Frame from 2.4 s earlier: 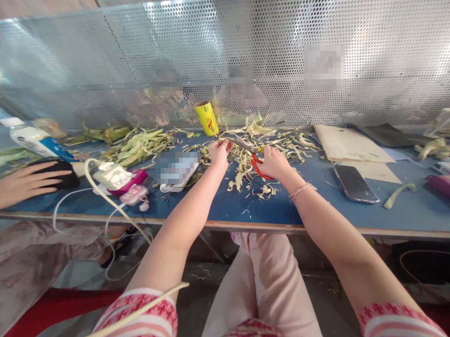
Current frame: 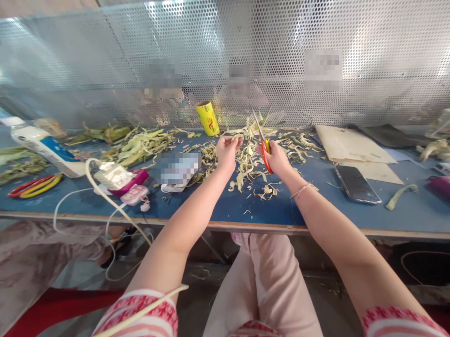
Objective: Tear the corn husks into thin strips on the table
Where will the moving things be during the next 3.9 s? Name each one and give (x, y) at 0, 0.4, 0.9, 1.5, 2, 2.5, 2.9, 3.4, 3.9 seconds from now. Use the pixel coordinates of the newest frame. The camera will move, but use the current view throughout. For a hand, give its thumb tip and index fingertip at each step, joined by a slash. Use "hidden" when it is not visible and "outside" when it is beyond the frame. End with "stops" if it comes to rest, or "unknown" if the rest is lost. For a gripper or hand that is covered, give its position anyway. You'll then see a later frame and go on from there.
red and yellow handled scissors: (264, 147) (277, 146) (276, 144) (266, 148) (262, 157) (261, 158) stops
small corn husk piece: (235, 139) (258, 147) (259, 151) (245, 143) (225, 139) (225, 137) (224, 136) stops
left hand: (239, 136)/(234, 138) (257, 148)/(253, 146) (260, 150)/(256, 147) (250, 140)/(245, 145) (229, 134)/(224, 138) (231, 134)/(227, 137) stops
right hand: (255, 147)/(265, 152) (262, 139)/(269, 145) (259, 142)/(270, 144) (255, 150)/(265, 149) (254, 158)/(265, 157) (250, 160)/(263, 162) (249, 161)/(263, 166) stops

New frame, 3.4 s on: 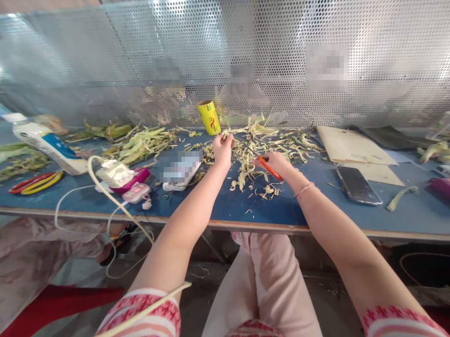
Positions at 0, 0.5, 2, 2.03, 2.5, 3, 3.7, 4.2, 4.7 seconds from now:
red and yellow handled scissors: (263, 160) (263, 160) (264, 159) (265, 159) (271, 163) (271, 172) stops
small corn husk piece: (226, 134) (226, 132) (226, 131) (226, 131) (232, 132) (248, 142) (255, 150) stops
left hand: (232, 131)/(228, 136) (232, 131)/(228, 133) (231, 130)/(227, 130) (232, 130)/(228, 130) (238, 132)/(234, 133) (253, 142)/(248, 142) (261, 151)/(255, 145) stops
right hand: (250, 163)/(265, 168) (250, 163)/(266, 169) (254, 159)/(266, 166) (255, 159)/(266, 165) (269, 162)/(278, 162) (259, 157)/(258, 157) (257, 157)/(256, 157) (256, 156)/(257, 156) (255, 152)/(257, 154)

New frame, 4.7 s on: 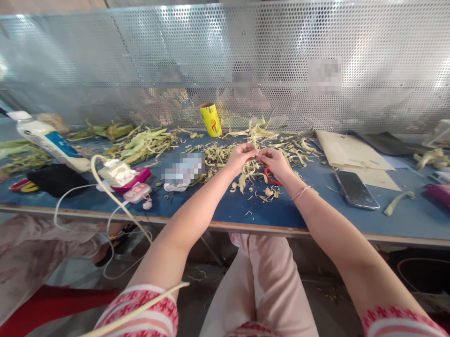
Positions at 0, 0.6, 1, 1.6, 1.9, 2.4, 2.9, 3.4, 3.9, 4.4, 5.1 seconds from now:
left hand: (260, 151)/(255, 148) (258, 147)/(253, 149) (252, 141)/(250, 145) (252, 141)/(249, 146) (254, 143)/(251, 145) (252, 142)/(251, 144) (254, 147)/(254, 144) (259, 154)/(258, 148) (261, 157)/(259, 153) (260, 152)/(259, 154) (258, 153)/(257, 154)
right hand: (256, 155)/(258, 157) (253, 160)/(259, 155) (255, 153)/(260, 154) (259, 156)/(255, 155) (259, 156)/(256, 155) (262, 152)/(262, 151) (261, 150)/(263, 149) (265, 149)/(266, 149) (267, 146)/(268, 148) (268, 145)/(271, 148) (263, 146)/(267, 152)

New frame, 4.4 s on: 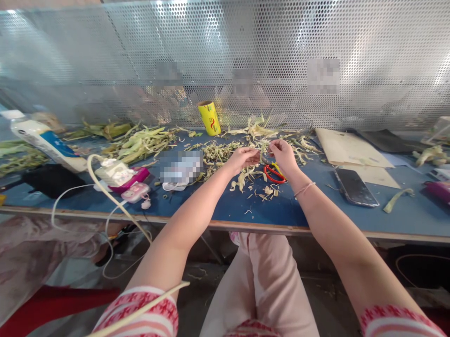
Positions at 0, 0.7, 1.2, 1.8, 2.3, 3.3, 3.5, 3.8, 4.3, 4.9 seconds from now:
left hand: (259, 150)/(259, 152) (257, 151)/(256, 153) (254, 148)/(253, 151) (254, 147)/(252, 151) (254, 150)/(253, 151) (228, 159)/(228, 161) (232, 165)/(229, 162) (229, 166)/(230, 165) (228, 165)/(231, 165) (221, 157)/(221, 154)
right hand: (268, 144)/(270, 146) (262, 145)/(267, 150) (260, 149)/(264, 153) (257, 153)/(262, 157) (261, 154)/(262, 157) (266, 159)/(264, 162) (266, 160)/(263, 162) (266, 160)/(264, 162) (266, 168)/(266, 167) (263, 166)/(268, 163)

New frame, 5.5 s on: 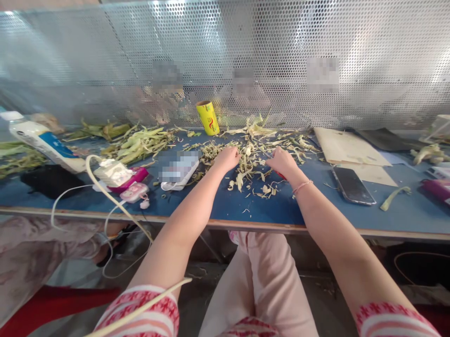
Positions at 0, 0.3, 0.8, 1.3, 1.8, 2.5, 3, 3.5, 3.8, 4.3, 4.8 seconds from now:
red and yellow handled scissors: (279, 171) (294, 169) (299, 169) (303, 167) (303, 167) (303, 167) (303, 167) (299, 168) (299, 166) (321, 143) (297, 169)
narrow pale corn husk strip: hidden hidden hidden (246, 153) (251, 154) (262, 149) (263, 138) (251, 152) (250, 152) (254, 150) (249, 145)
left hand: (239, 155)/(237, 155) (251, 164)/(245, 152) (243, 164)/(243, 160) (241, 160)/(244, 160) (242, 160)/(245, 156) (254, 157)/(250, 161) (245, 148)/(246, 159) (243, 154)/(239, 163) (242, 151)/(239, 150) (245, 151)/(250, 147) (254, 160)/(256, 153)
right hand: (270, 162)/(273, 156) (287, 157)/(291, 150) (286, 160)/(287, 156) (240, 182)/(238, 175) (264, 153)/(260, 162) (272, 148)/(269, 154) (276, 143)/(275, 150) (294, 168)/(302, 159) (295, 167)/(297, 160) (316, 143)/(315, 136) (294, 169)/(288, 167)

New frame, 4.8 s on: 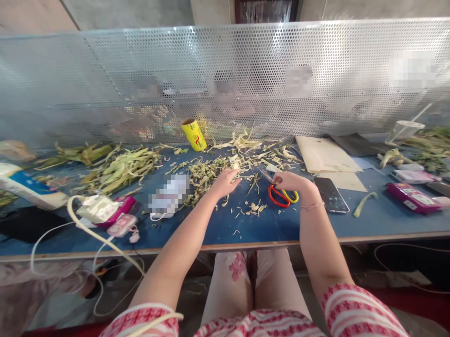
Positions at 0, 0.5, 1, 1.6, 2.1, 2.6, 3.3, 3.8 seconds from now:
broad corn husk with long tail: (272, 168) (275, 163) (253, 151) (239, 168) (237, 167) (237, 167) (239, 170) (240, 174)
left hand: (241, 178)/(242, 170) (243, 176)/(242, 180) (250, 177)/(251, 174) (239, 174)/(239, 178) (236, 176)/(240, 170) (234, 171)/(235, 169) (245, 179)/(239, 176) (242, 182)/(241, 177)
right hand: (279, 184)/(273, 182) (281, 168)/(280, 169) (263, 159)/(260, 164) (240, 174)/(241, 181) (239, 175)/(241, 182) (243, 174)/(245, 177) (241, 182)/(245, 182) (244, 177)/(248, 180)

